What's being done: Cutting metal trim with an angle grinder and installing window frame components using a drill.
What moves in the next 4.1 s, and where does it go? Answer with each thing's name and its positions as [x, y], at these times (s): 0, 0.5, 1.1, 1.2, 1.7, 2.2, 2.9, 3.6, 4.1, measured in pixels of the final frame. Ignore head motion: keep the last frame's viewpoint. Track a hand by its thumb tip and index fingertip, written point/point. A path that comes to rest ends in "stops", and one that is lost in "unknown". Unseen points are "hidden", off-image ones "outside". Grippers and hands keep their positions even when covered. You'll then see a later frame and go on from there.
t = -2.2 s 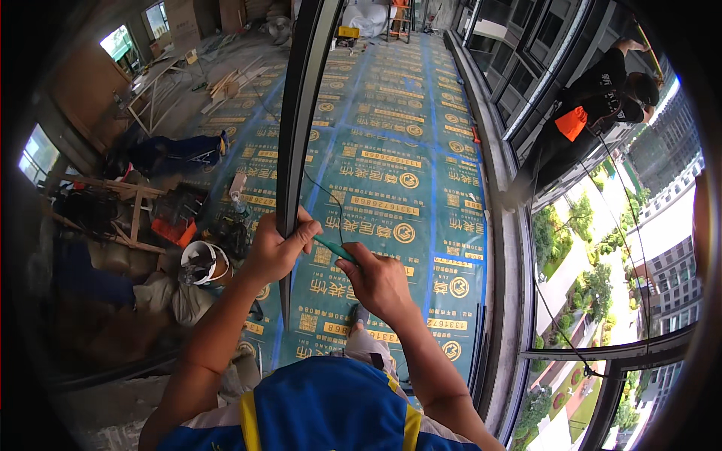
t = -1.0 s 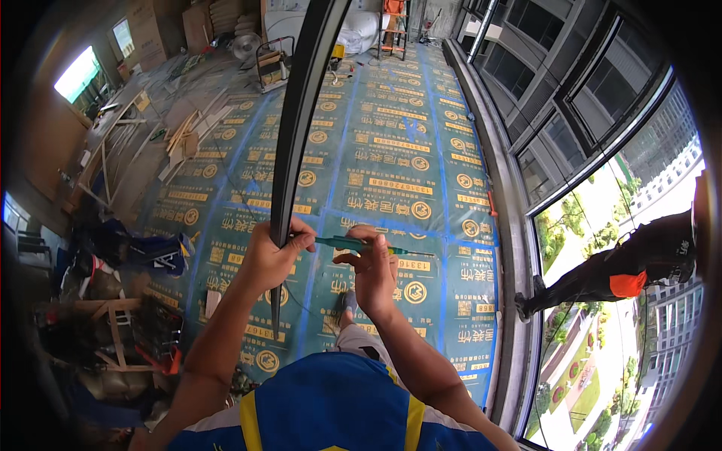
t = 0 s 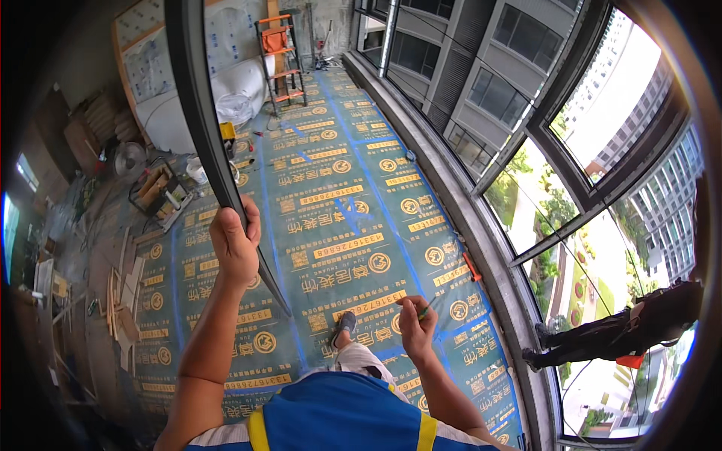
long dark metal trim strip: [219, 175] [427, 161] hidden hidden hidden hidden hidden hidden hidden
green marker pen: [422, 312] [464, 301] hidden hidden hidden hidden hidden hidden hidden
left hand: [225, 211]/[256, 221] [415, 179]/[419, 206] outside outside unknown
right hand: [407, 305]/[400, 308] [469, 284]/[460, 274] unknown

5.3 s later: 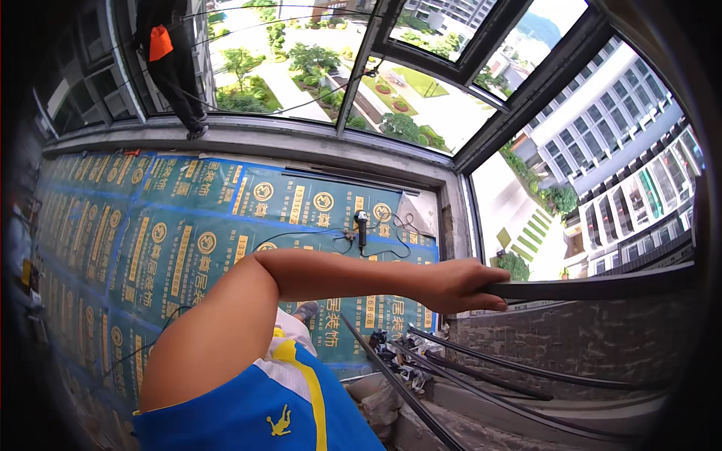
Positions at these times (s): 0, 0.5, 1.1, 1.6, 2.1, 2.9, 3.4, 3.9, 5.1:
long dark metal trim strip: hidden hidden [79, 161] [49, 128] [43, 124] hidden hidden [46, 95] [63, 131]
long dark metal trim strip: [541, 291] [127, 154] hidden hidden hidden hidden hidden [34, 141] [66, 150]
green marker pen: hidden hidden hidden [50, 98] hidden hidden hidden hidden [63, 131]
left hand: [499, 310]/[490, 299] [114, 191]/[122, 194] unknown

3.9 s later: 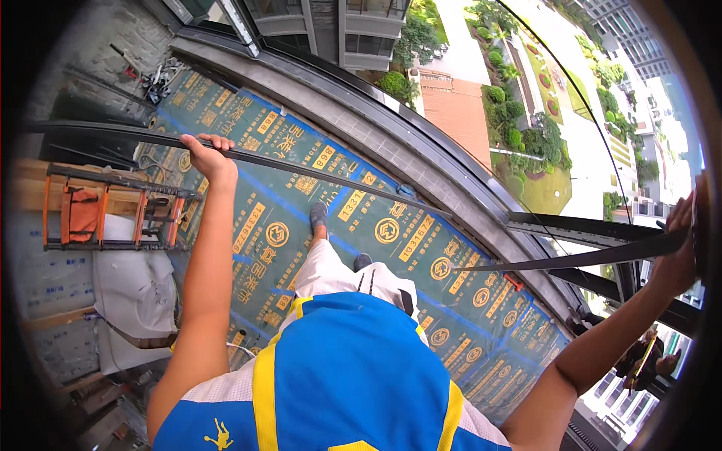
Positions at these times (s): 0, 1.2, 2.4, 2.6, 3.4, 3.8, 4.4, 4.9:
long dark metal trim strip: [609, 255] [345, 96] [347, 139] [347, 142] [373, 114] [395, 121] [413, 132] [404, 125]
long dark metal trim strip: [231, 153] [318, 124] [327, 75] stops
green marker pen: hidden [365, 122] [423, 182] [428, 181] [447, 178] [435, 154] [444, 155] [436, 146]
left hand: [180, 137]/[206, 139] [331, 143]/[334, 148] [361, 147]/[366, 156] [350, 138]/[356, 147] [339, 89]/[344, 97] [330, 78]/[326, 86] [347, 81]/[343, 88] [336, 78]/[330, 85]

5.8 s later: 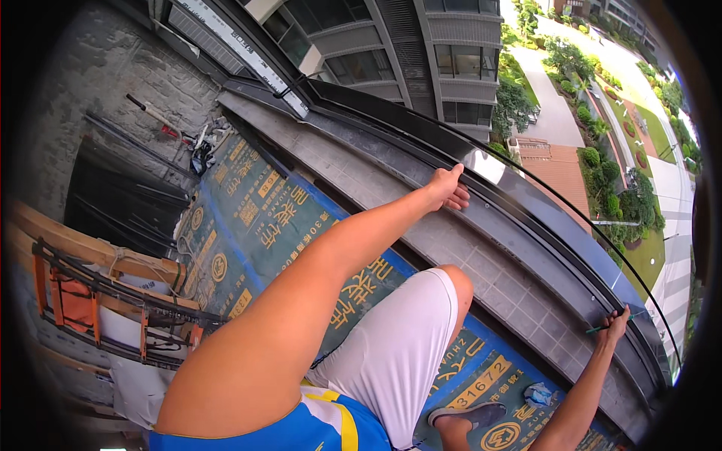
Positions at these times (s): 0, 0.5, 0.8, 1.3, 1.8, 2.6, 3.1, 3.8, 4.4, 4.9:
long dark metal trim strip: [530, 222] [527, 217] [534, 212] [543, 224] [554, 248] [533, 230] stops
green marker pen: [609, 325] [609, 316] [619, 324] [612, 326] [605, 327] [589, 337] [615, 373] [538, 242] [391, 184] [392, 139]
left hand: [461, 164]/[464, 190] [464, 162]/[469, 187] [469, 159]/[472, 187] [478, 170]/[467, 198] [456, 165]/[434, 177] [578, 343]/[560, 351] [548, 268]/[550, 248] [491, 234]/[502, 196] [502, 241]/[507, 196] [433, 195]/[446, 159]
right hand: [629, 304]/[622, 310] [632, 299]/[623, 308] [633, 297]/[626, 305] [631, 299]/[621, 316] [620, 294]/[607, 310] [596, 343]/[601, 337] [629, 322]/[627, 326] [512, 214]/[506, 209] [372, 172]/[372, 164] [367, 128]/[368, 125]

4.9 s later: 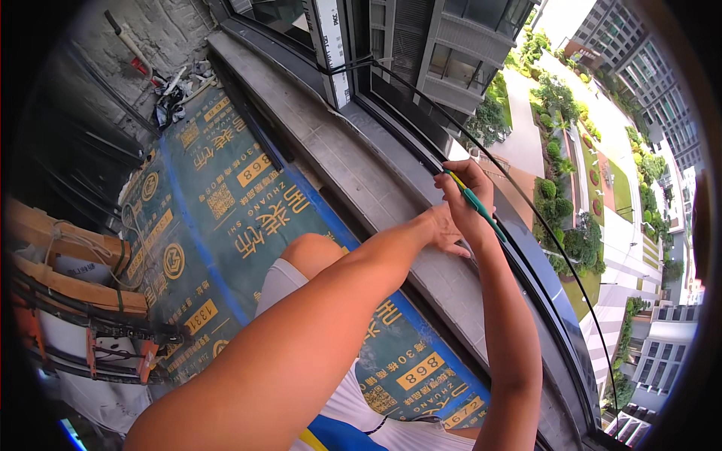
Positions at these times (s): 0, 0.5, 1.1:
green marker pen: [474, 203] [437, 212] [430, 211]
right hand: [446, 175]/[445, 168] [425, 183]/[432, 178] [421, 183]/[430, 179]

